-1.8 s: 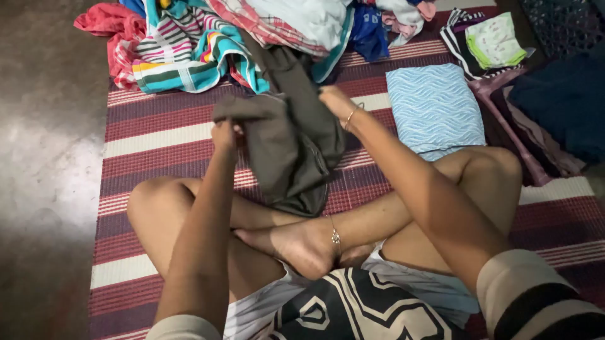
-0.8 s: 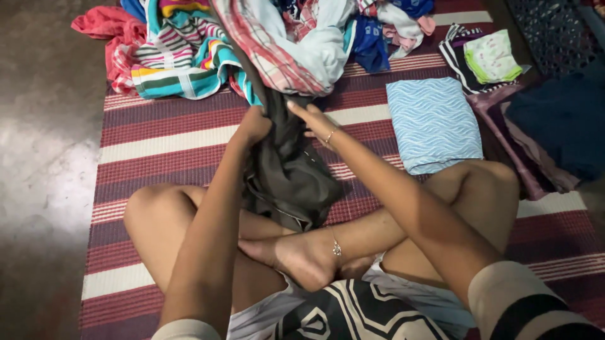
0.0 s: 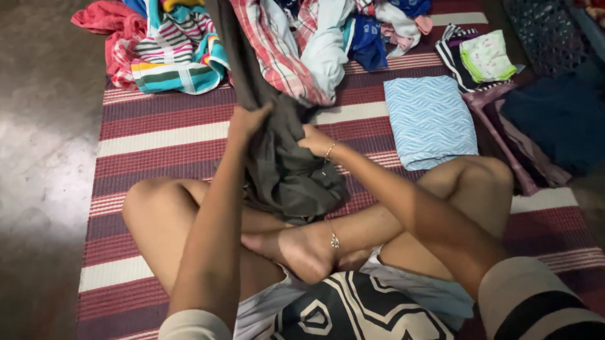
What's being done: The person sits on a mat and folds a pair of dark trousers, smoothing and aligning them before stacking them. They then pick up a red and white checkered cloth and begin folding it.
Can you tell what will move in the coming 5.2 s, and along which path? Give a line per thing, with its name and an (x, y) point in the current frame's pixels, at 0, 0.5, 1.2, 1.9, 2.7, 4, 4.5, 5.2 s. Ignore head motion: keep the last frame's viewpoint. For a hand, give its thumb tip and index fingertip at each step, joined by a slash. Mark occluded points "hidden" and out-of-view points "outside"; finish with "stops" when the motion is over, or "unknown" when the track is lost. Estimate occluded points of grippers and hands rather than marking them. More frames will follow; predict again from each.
dark grey trousers: (286, 161) (287, 160) (299, 175) (295, 176) (324, 179) stops
pile of mixed colourful clothes: (260, 40) (260, 40) (260, 40) (260, 40) (259, 50) (265, 22) (275, 23) (276, 23)
left hand: (275, 109)/(252, 113) (264, 118)/(266, 110) (288, 108)/(266, 113) (287, 135)/(276, 117) (289, 122)/(287, 103) (272, 88)/(243, 43) (269, 85)/(239, 51) (270, 79)/(243, 44)
right hand: (297, 142)/(287, 132) (292, 154)/(289, 149) (296, 153)/(289, 156) (303, 129)/(296, 105) (305, 113)/(297, 96) (311, 80)/(336, 69) (318, 77)/(337, 56) (324, 69)/(333, 49)

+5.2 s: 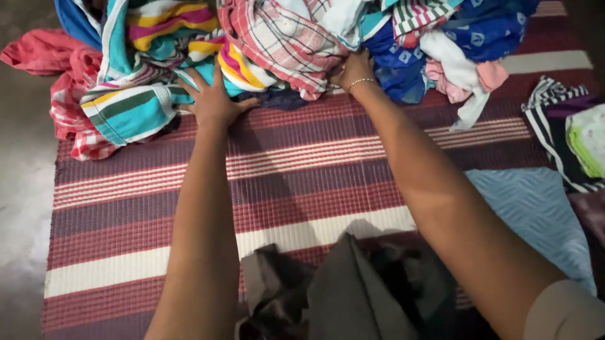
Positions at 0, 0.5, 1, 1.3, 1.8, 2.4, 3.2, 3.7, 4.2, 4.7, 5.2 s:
folded light blue wave-patterned cloth: (531, 215) (531, 215) (531, 215) (531, 215) (531, 215) (531, 215) (542, 228) (531, 210) (437, 170) (438, 190) (507, 205)
pile of mixed colourful clothes: (269, 55) (264, 55) (265, 14) stops
left hand: (258, 105)/(216, 55) (246, 115)/(208, 88) (259, 183)/(236, 158) (269, 197)/(246, 171) (276, 205)/(253, 178) (273, 206)/(257, 178) (264, 149)/(252, 141) (350, 145)/(348, 153) (357, 139)/(353, 153) (381, 157)/(385, 150) (421, 149)/(427, 142)
right hand: (330, 77)/(343, 48) (327, 100)/(337, 71) (322, 172)/(330, 131) (328, 184)/(334, 143) (337, 198)/(339, 159) (370, 192)/(391, 150) (436, 198)/(482, 153) (436, 172)/(469, 143) (386, 153)/(406, 125) (441, 161)/(431, 161) (516, 153)/(470, 139)

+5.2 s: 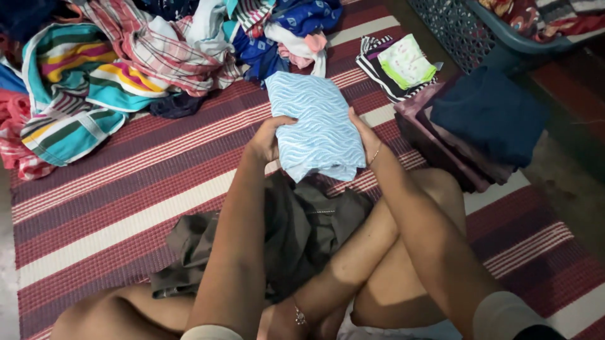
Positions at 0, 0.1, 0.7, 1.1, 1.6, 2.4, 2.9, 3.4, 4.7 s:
folded light blue wave-patterned cloth: (315, 126) (316, 128) (329, 118) (330, 109) (365, 113) (369, 122) (412, 107) (472, 85) (478, 85)
left hand: (293, 123)/(303, 120) (292, 122)/(304, 120) (261, 128)/(299, 109) (303, 117)/(306, 110) (321, 115)/(332, 113) (321, 107)/(334, 108) (367, 94)/(374, 87) (409, 79)/(417, 61) (422, 77)/(415, 48)
right hand: (351, 108)/(330, 111) (351, 108)/(328, 115) (350, 109)/(344, 105) (388, 93)/(371, 98) (408, 105)/(386, 108) (439, 83)/(389, 96) (450, 99)/(436, 96) (512, 86)/(500, 78) (509, 98)/(522, 95)

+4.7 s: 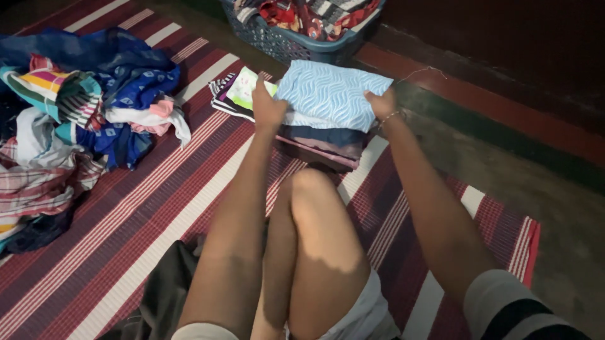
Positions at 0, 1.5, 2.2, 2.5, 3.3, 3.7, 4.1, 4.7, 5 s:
dark grey trousers: (170, 288) (170, 288) (170, 288) (169, 303) (103, 267) (138, 270) (143, 263) (136, 276) (132, 292)
left hand: (285, 103)/(267, 80) (169, 159)/(161, 157) (88, 300)/(77, 291) (137, 289)/(128, 275) outside outside (35, 291)/(22, 289) (133, 243)/(119, 222) (142, 246)/(159, 227)
right hand: (365, 92)/(374, 85) (271, 99)/(283, 88) (190, 197)/(194, 179) (199, 243)/(181, 232) (215, 119)/(206, 107) (233, 149)/(244, 152) (235, 145)/(244, 132) (177, 196)/(172, 174) (174, 223)/(154, 212)

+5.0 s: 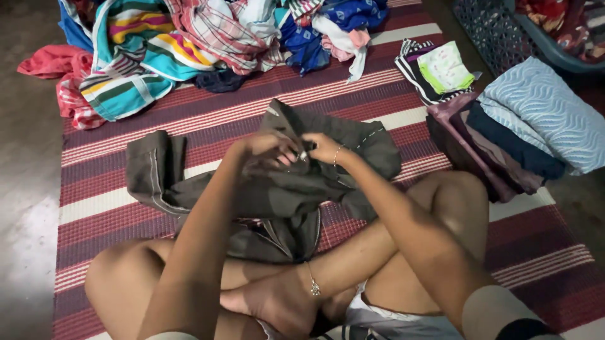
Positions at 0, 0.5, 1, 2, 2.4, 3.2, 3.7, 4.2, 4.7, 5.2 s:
dark grey trousers: (279, 181) (278, 183) (282, 183) (290, 177) (283, 151) (275, 153) (276, 155) (283, 172) (283, 162) (286, 158)
left hand: (290, 154)/(302, 148) (275, 140)/(280, 125) (249, 145)/(254, 134) (258, 131)/(261, 123) (213, 68)/(222, 55) (179, 72)/(174, 46) (185, 81)/(180, 62) (200, 101)/(211, 101) (223, 77)/(229, 78) (205, 60)/(201, 64)
right hand: (306, 153)/(297, 136) (311, 159)/(304, 147) (382, 137)/(379, 139) (395, 120)/(412, 107) (393, 74)/(413, 55) (387, 90)/(378, 73) (384, 85)/(392, 58) (384, 91)/(375, 97) (373, 79)/(363, 77) (383, 82)/(380, 79)

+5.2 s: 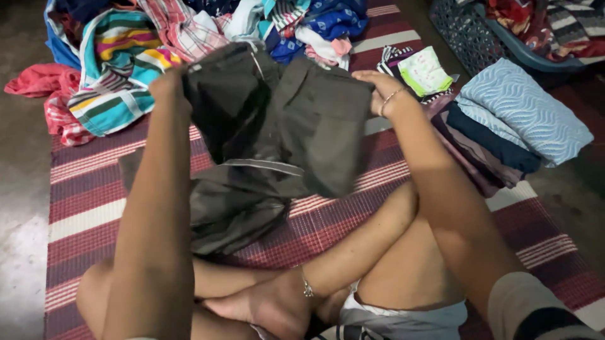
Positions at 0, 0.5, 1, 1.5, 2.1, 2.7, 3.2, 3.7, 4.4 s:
dark grey trousers: (269, 151) (266, 164) (266, 168) (268, 171) (277, 157) (295, 157) (297, 160) (298, 161) (272, 167)
left hand: (188, 61)/(185, 66) (273, 81)/(266, 75) (289, 79)/(302, 64) (303, 95)/(286, 79) (278, 158)/(268, 147) (195, 184)/(199, 176) (223, 176)/(227, 187) (242, 181)/(241, 170) (98, 146)/(95, 153)
right hand: (358, 76)/(355, 74) (319, 94)/(308, 86) (301, 83)/(306, 52) (306, 77)/(309, 65) (358, 37)/(358, 26) (406, 75)/(414, 76) (400, 84)/(407, 85) (390, 90)/(394, 87) (387, 104)/(387, 104)

